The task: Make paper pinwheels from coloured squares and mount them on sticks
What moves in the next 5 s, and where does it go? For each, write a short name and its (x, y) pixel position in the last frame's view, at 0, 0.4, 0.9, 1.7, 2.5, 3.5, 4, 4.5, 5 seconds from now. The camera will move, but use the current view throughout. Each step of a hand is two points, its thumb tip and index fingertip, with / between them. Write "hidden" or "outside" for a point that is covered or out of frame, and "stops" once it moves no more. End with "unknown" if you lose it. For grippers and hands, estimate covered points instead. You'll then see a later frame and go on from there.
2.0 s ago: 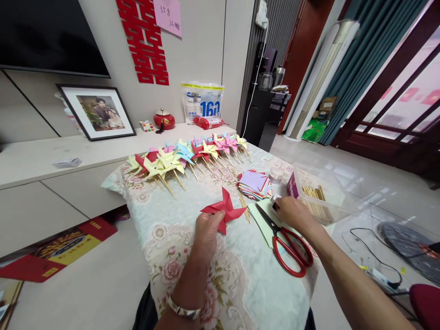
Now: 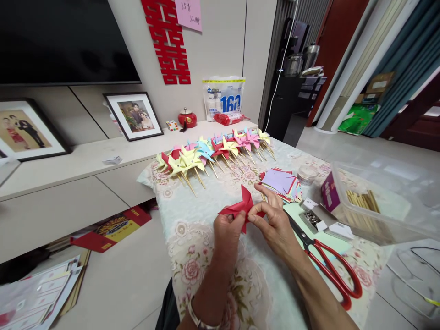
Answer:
red paper pinwheel: (243, 208) (245, 208) (245, 208) (244, 208) (245, 208) (248, 210) (249, 210) (252, 210) (247, 211)
left hand: (247, 211)/(247, 216) (250, 212)/(250, 215) (250, 212)/(249, 213) (251, 214)/(250, 217) (250, 216)/(249, 222) (251, 215)/(247, 216) (252, 217)/(249, 217) (257, 213)/(257, 211) (253, 211)/(250, 208)
right hand: (250, 212)/(250, 219) (250, 212)/(250, 219) (251, 211)/(251, 219) (251, 212)/(252, 221) (251, 213)/(252, 221) (250, 212)/(254, 191) (250, 212)/(252, 194) (252, 211)/(255, 195) (260, 204)/(259, 194)

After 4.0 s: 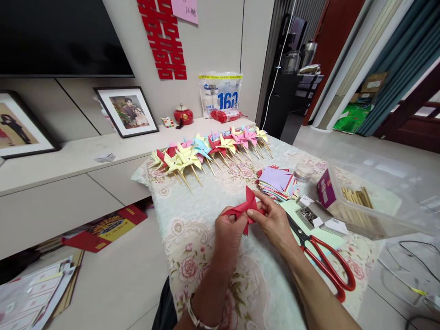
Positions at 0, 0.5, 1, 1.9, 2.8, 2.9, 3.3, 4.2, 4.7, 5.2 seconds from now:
red paper pinwheel: (247, 207) (249, 207) (244, 208) (244, 209) (244, 209) (244, 209) (223, 202) (241, 203) (252, 202) (230, 259)
thin wooden stick: hidden hidden hidden hidden hidden (353, 169) (252, 200) hidden hidden (211, 218)
left hand: (249, 214)/(246, 214) (254, 210)/(254, 208) (251, 208)/(248, 205) (247, 208)/(244, 207) (248, 208)/(245, 207) (248, 207)/(245, 206) (226, 200)/(224, 198) (243, 208)/(238, 202) (234, 203)/(235, 200) (201, 227)/(223, 226)
right hand: (248, 209)/(250, 191) (249, 208)/(252, 192) (257, 201)/(256, 191) unknown

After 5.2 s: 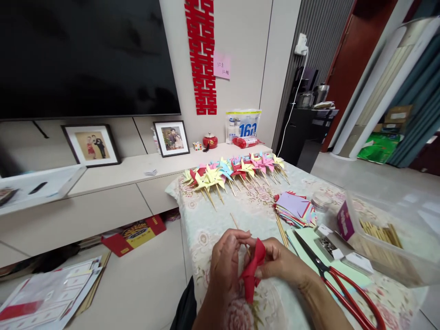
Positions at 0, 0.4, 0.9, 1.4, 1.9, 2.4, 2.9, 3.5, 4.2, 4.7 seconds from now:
red paper pinwheel: (253, 268) outside outside outside outside outside outside stops
thin wooden stick: (239, 229) (252, 303) (258, 315) outside outside stops
left hand: (233, 234)/(249, 237) (240, 263)/(239, 258) (263, 301)/(264, 301) outside outside outside outside outside outside outside
right hand: (257, 281)/(251, 271) outside outside outside outside outside outside outside outside outside

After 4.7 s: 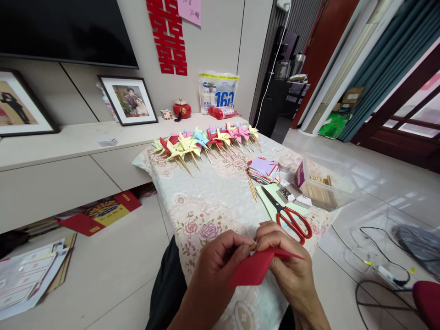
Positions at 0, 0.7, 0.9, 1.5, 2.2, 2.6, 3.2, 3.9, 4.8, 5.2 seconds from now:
red paper pinwheel: (261, 263) (262, 270) (261, 268) (258, 259) (261, 274) (263, 277) (250, 240) (227, 200) (233, 192) (236, 190)
thin wooden stick: (252, 247) (253, 251) (253, 249) (250, 250) (252, 253) (254, 255) hidden hidden (228, 214) (230, 212)
small metal thumbtack: hidden hidden hidden hidden hidden hidden hidden (228, 200) (234, 193) (238, 191)
left hand: (252, 244)/(255, 258) (252, 247)/(254, 265) (249, 246)/(253, 263) (250, 247)/(251, 270) (250, 251)/(250, 273) (250, 251)/(255, 270) (243, 252)/(242, 257) (232, 203)/(227, 210) (236, 191)/(229, 199) (239, 190)/(232, 197)
right hand: (263, 251)/(259, 255) (262, 252)/(260, 259) (262, 250)/(259, 257) (260, 252)/(257, 247) (263, 251)/(257, 254) (264, 250)/(259, 258) (248, 240)/(250, 246) (241, 190)/(238, 188) (239, 197)/(239, 196) (242, 196)/(242, 194)

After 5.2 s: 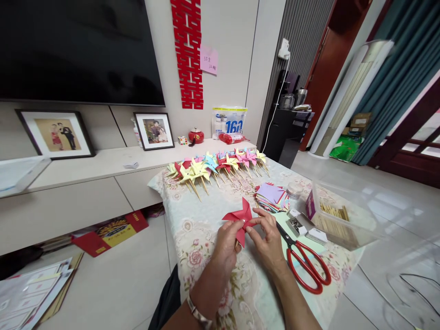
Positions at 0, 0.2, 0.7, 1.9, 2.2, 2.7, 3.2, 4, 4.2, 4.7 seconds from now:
red paper pinwheel: (243, 219) (244, 220) (244, 220) (241, 214) (234, 204) (238, 201) (234, 204) (254, 190) (254, 176) (222, 161)
thin wooden stick: (236, 244) (238, 246) (240, 245) (234, 233) (233, 230) (238, 229) (237, 230) (251, 215) (251, 199) (227, 178)
small metal thumbtack: (245, 221) (245, 220) (244, 220) (241, 214) (234, 204) (238, 201) (235, 204) (255, 191) (255, 177) hidden
left hand: (247, 220)/(239, 227) (248, 219)/(241, 227) (248, 219)/(243, 228) (243, 215)/(239, 223) (237, 204)/(230, 213) (236, 203)/(232, 209) (236, 212)/(232, 212) (237, 210)/(234, 205) (241, 209)/(237, 203) (231, 206)/(232, 205)
right hand: (249, 226)/(249, 223) (254, 222)/(253, 214) (254, 222)/(251, 213) (257, 222)/(254, 216) (235, 235)/(237, 244) (234, 243)/(238, 246) (234, 244)/(239, 249) (244, 221)/(246, 228) (243, 205)/(247, 212) (227, 184)/(228, 187)

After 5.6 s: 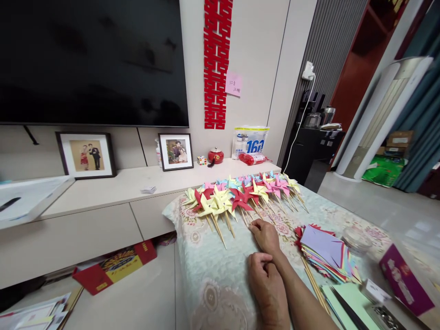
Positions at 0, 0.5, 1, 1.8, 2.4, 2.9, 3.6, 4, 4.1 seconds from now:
left hand: (271, 264)/(271, 260) (268, 264)/(271, 260) (268, 265)/(271, 260) (268, 266)/(272, 260) (267, 262)/(270, 259) (274, 268)/(274, 263) (277, 272)/(277, 268) stops
right hand: (252, 226)/(250, 229) (253, 223)/(251, 226) (256, 223)/(253, 226) (255, 226)/(252, 226) (270, 230)/(264, 228) (320, 250)/(310, 244) (318, 257)/(308, 249) (318, 261)/(308, 250) (319, 261)/(309, 251)

